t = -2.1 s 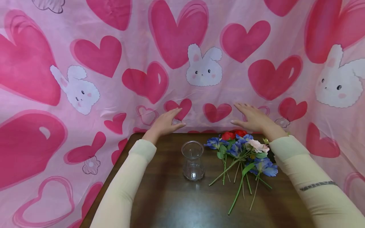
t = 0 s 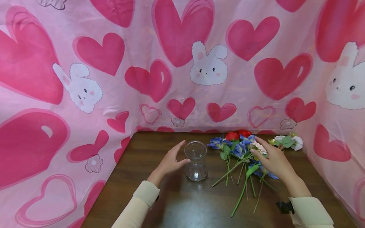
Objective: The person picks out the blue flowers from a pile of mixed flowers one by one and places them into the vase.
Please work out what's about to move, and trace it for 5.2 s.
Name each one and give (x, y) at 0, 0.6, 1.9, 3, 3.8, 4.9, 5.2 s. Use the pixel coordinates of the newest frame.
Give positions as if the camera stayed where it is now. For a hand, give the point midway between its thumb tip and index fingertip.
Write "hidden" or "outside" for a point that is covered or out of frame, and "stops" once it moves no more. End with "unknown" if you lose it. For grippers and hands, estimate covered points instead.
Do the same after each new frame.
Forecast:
left hand: (188, 152) (190, 156) (195, 160) stops
right hand: (256, 145) (258, 155) (267, 177) (263, 192) (256, 199) stops

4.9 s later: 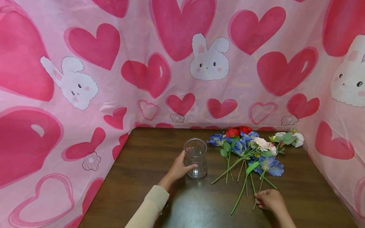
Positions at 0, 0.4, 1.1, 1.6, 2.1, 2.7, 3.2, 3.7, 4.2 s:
blue iris flower: (267, 167) (267, 166) (267, 164) (268, 162) (268, 156) (266, 146) (258, 135) (252, 124) (244, 117)
right hand: (257, 199) (257, 198) (255, 193) (254, 191) (253, 187) (252, 179) (246, 169) (240, 163) (235, 157)

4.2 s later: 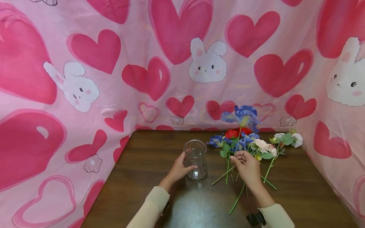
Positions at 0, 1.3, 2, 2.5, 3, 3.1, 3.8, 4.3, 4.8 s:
blue iris flower: (242, 118) (224, 112) (210, 115) (202, 118) (199, 120) (199, 121) (198, 123) (192, 116) (179, 105)
left hand: (194, 159) (189, 148) (196, 139) (202, 139) (201, 137) (201, 137) (200, 138) (196, 132) (185, 121)
right hand: (234, 158) (220, 152) (208, 156) (203, 159) (201, 161) (201, 162) (200, 163) (201, 165) (203, 162)

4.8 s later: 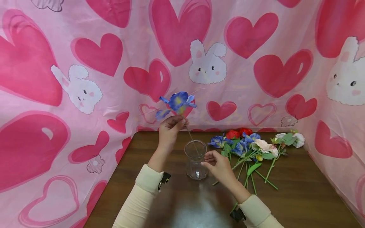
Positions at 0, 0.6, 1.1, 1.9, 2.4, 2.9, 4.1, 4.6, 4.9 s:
blue iris flower: (179, 106) (174, 111) (175, 117) (179, 124) (181, 126) (184, 128) (187, 131) (188, 132) (190, 133)
left hand: (184, 121) (180, 123) (181, 127) (184, 134) (186, 137) (188, 138) (191, 142) stops

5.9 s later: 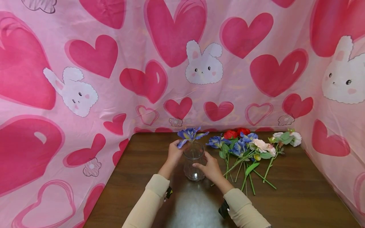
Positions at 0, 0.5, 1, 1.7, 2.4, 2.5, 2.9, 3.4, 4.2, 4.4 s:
left hand: (189, 145) (187, 145) (188, 154) (191, 157) stops

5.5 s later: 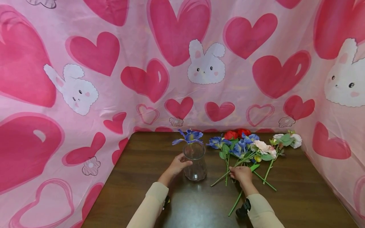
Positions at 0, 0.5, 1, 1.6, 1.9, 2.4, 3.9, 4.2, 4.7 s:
pale pink flower with leafy stem: (252, 154) (254, 153) (255, 153) (265, 156) (269, 157) (270, 159) hidden (268, 158) (268, 158)
yellow bud with thick green stem: (253, 168) (242, 186) (245, 182) stops
right hand: (232, 171) (234, 171) (242, 172) (258, 177) (265, 180) (269, 184) unknown

